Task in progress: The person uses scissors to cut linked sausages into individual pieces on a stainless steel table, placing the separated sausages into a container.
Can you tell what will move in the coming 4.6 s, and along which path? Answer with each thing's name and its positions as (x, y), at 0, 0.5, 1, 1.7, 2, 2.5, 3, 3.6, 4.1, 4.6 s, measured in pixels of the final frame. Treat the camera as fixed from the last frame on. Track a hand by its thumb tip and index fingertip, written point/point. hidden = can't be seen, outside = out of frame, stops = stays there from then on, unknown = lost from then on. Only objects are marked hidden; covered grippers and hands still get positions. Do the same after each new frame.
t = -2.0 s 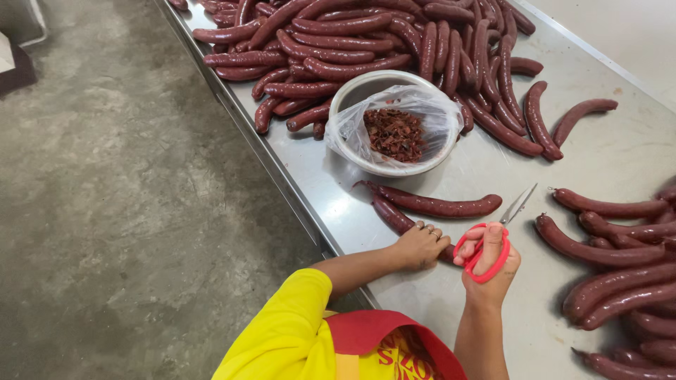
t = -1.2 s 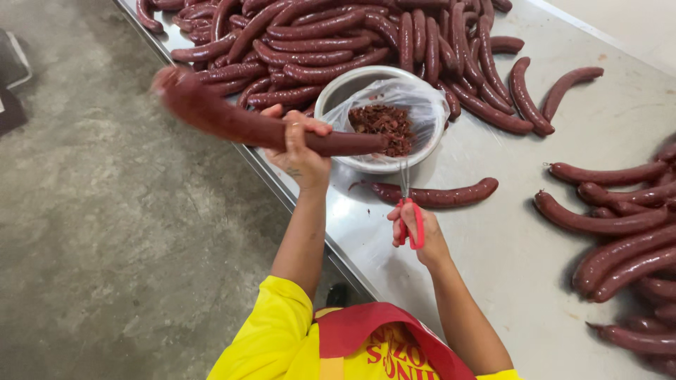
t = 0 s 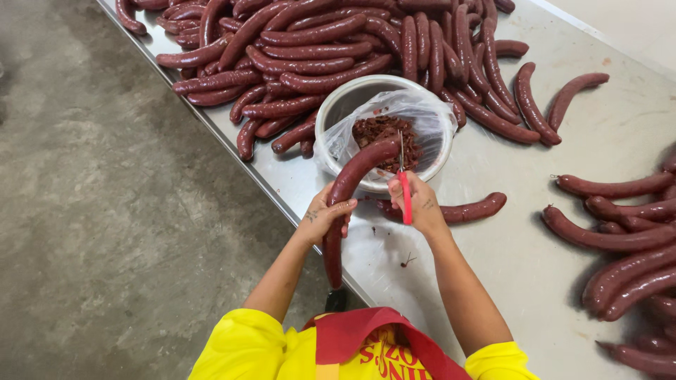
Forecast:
red-handled scissors: (404, 177) (387, 186) (458, 202) (523, 243) (540, 259) (541, 275) (499, 249) (392, 184) (410, 175) (394, 170)
dark red sausage: (343, 190) (325, 203) (341, 133) (367, 13) stops
dark red sausage: (448, 213) (448, 213) (448, 213) (448, 213) (449, 220) (459, 250) (437, 132) (277, 108) (327, 108) (336, 184)
left hand: (353, 201)/(349, 181) (340, 207)/(336, 200) (440, 14)/outside (458, 236)/(462, 212) (450, 227)/(439, 205) (452, 250)/(448, 227) (422, 154)/(400, 127) (324, 110)/(296, 89) (345, 144)/(333, 129) (341, 216)/(339, 192)
right hand: (392, 182)/(392, 187) (376, 185)/(379, 201) (451, 197)/(440, 216) (523, 242)/(492, 251) (539, 259)/(507, 269) (543, 284)/(502, 286) (499, 253)/(467, 256) (391, 181)/(380, 203) (409, 169)/(395, 194) (382, 178)/(386, 184)

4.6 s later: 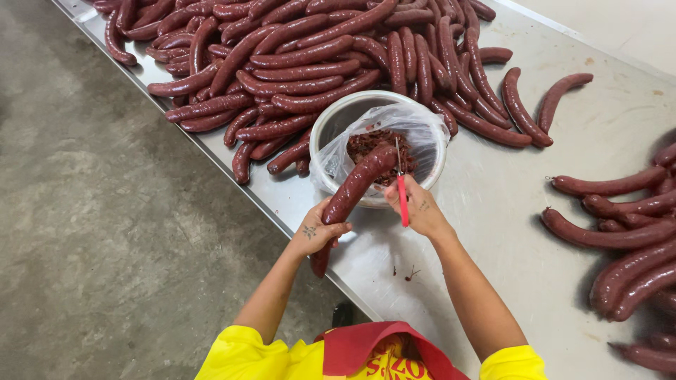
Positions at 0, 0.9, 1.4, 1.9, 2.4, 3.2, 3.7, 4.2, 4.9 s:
red-handled scissors: (400, 179) (422, 201) (478, 236) (560, 310) (606, 331) outside (520, 329) (478, 315) (454, 282)
dark red sausage: (602, 239) (602, 239) (602, 239) (602, 239) (602, 239) (601, 250) (460, 234) (460, 190) (427, 204)
dark red sausage: hidden hidden hidden hidden hidden hidden (522, 276) (569, 305) (481, 274)
left hand: (351, 227)/(347, 204) outside (395, 260)/(401, 242) (377, 278)/(390, 269) (397, 128)/(397, 128) (586, 257)/(598, 247) (459, 226)/(460, 201) (480, 199)/(460, 191) (442, 207)/(425, 204)
right hand: (389, 187)/(392, 193) (418, 213)/(407, 216) (467, 242)/(457, 247) (547, 314)/(528, 314) (600, 333)/(574, 331) outside/(612, 379) (531, 335)/(502, 337) (491, 320)/(462, 328) (459, 279)/(447, 301)

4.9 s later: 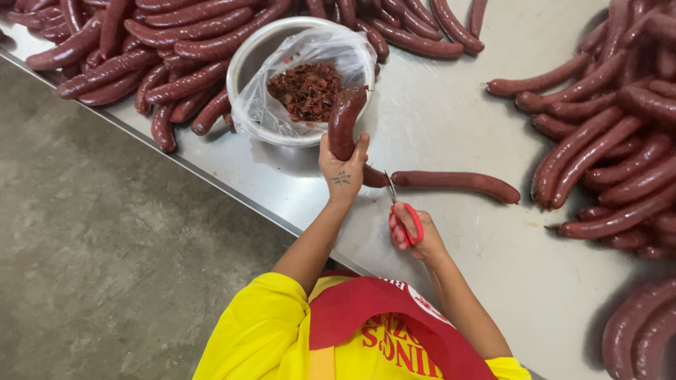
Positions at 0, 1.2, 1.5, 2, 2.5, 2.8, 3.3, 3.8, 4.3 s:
red-handled scissors: (397, 207) (323, 155) (316, 157) (325, 152) (378, 144) (438, 154) (450, 183) (355, 175) (326, 148)
dark red sausage: (344, 135) (268, 182) (264, 187) (265, 179) hidden hidden hidden hidden hidden
dark red sausage: (456, 182) (456, 182) (456, 182) (456, 182) (456, 182) (456, 182) (398, 189) (211, 107) (176, 114)
left hand: (365, 135)/(349, 137) (294, 186)/(293, 170) (290, 196)/(291, 179) (289, 183)/(289, 172) outside (414, 219)/(427, 200) (421, 186)/(416, 176) (249, 81)/(233, 84) (209, 92)/(193, 99)
right hand: (401, 202)/(395, 226) (308, 164)/(322, 169) (294, 175)/(326, 162) (309, 161)/(327, 165) (369, 143)/(368, 162) (420, 155)/(420, 166) (430, 206)/(432, 193) (352, 177)/(347, 194) (315, 150)/(321, 167)

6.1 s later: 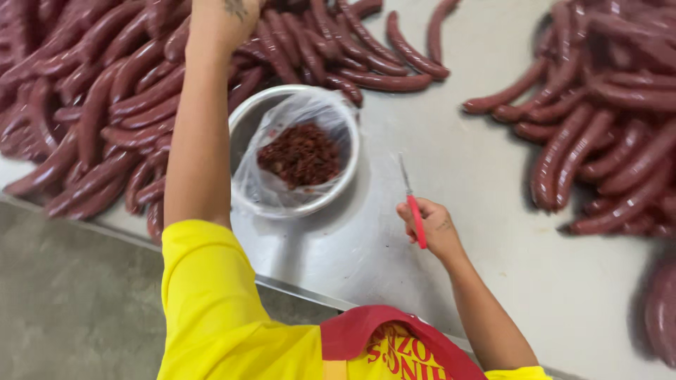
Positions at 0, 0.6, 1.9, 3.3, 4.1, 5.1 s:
red-handled scissors: (411, 199) (542, 240) (567, 255) (432, 248) (313, 222) (458, 183)
dark red sausage: (510, 92) (510, 92) (452, 152) (375, 243) (288, 253) (275, 89)
dark red sausage: (544, 95) (544, 95) (469, 167) (386, 200) stops
dark red sausage: hidden hidden (525, 76) (422, 182) stops
dark red sausage: hidden hidden (544, 85) (468, 196) stops
left hand: (252, 10)/(251, 1) (444, 145)/(444, 131) (450, 174)/(455, 153) (379, 229)/(367, 213) (293, 237)/(284, 220) (241, 61)/(245, 64)
right hand: (399, 204)/(403, 219) (531, 245)/(516, 250) (566, 266)/(552, 259) (427, 261)/(431, 266) (302, 238)/(323, 235) (486, 168)/(442, 207)

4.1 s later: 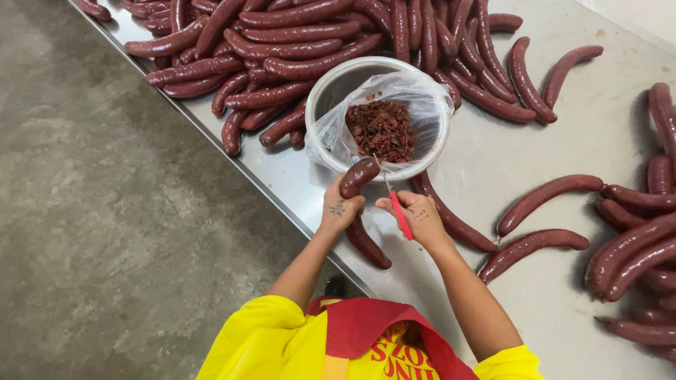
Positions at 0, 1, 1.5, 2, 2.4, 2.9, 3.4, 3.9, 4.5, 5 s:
red-handled scissors: (392, 194) (563, 222) (616, 321) (512, 286) (467, 250) (449, 225) (409, 179) (404, 175) (409, 170) (444, 186)
dark red sausage: (352, 211) (417, 58) (533, 89) stops
dark red sausage: (446, 216) (446, 216) (442, 209) (462, 187) (415, 191) (371, 191) (348, 202) (337, 195) (336, 192) (340, 166)
left hand: (362, 199)/(361, 181) (419, 19)/(415, 24) (462, 193)/(433, 180) (491, 199)/(481, 187) (451, 187)/(439, 186) (391, 173)/(378, 164) (372, 182)/(374, 170) (356, 170)/(358, 167) (370, 179)/(363, 164) (360, 150)/(343, 131)
right hand: (377, 203)/(393, 210) (601, 221)/(534, 237) (642, 337)/(589, 327) (518, 287)/(494, 301) (482, 249)/(455, 266) (445, 226)/(437, 245) (397, 185)/(402, 192) (393, 183)/(401, 198) (400, 172)/(405, 193) (471, 170)/(433, 201)

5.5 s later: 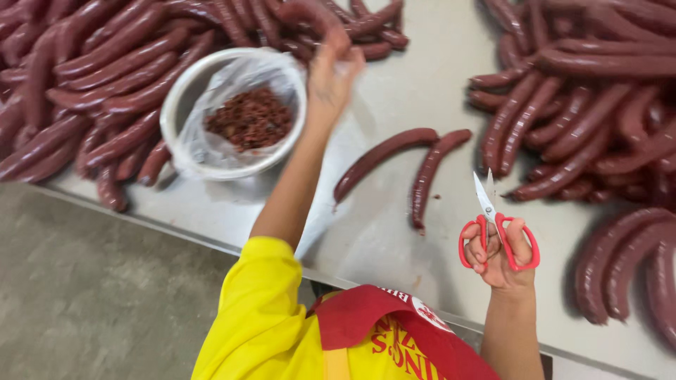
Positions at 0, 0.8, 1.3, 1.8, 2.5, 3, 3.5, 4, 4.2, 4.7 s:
red-handled scissors: (492, 218) (511, 216) (447, 194) (371, 173) (256, 172) (276, 183) (277, 172) (386, 167) (431, 171) (454, 181)
dark red sausage: (317, 16) (370, 77) stops
dark red sausage: (380, 153) (380, 153) (389, 145) (309, 201) (195, 217) (112, 171) (93, 149) (265, 6) (264, 28) (264, 28)
dark red sausage: (429, 171) (429, 171) (429, 171) (429, 171) (429, 171) (429, 171) (429, 171) (429, 171) (429, 171) (400, 142)
left hand: (357, 61)/(346, 41) (307, 108)/(310, 107) (392, 168)/(381, 145) (323, 203)/(311, 177) (213, 218)/(189, 199) (134, 153)/(91, 169) (115, 132)/(62, 149) outside (391, 106)/(379, 86) (412, 147)/(403, 135)
right hand: (525, 222)/(469, 235) (534, 217)/(491, 229) (451, 202)/(432, 209) (361, 181)/(370, 189) (245, 180)/(268, 193) (267, 195)/(278, 198) (269, 173)/(285, 198) (396, 164)/(373, 187) (446, 173)/(413, 189) (469, 193)/(431, 199)

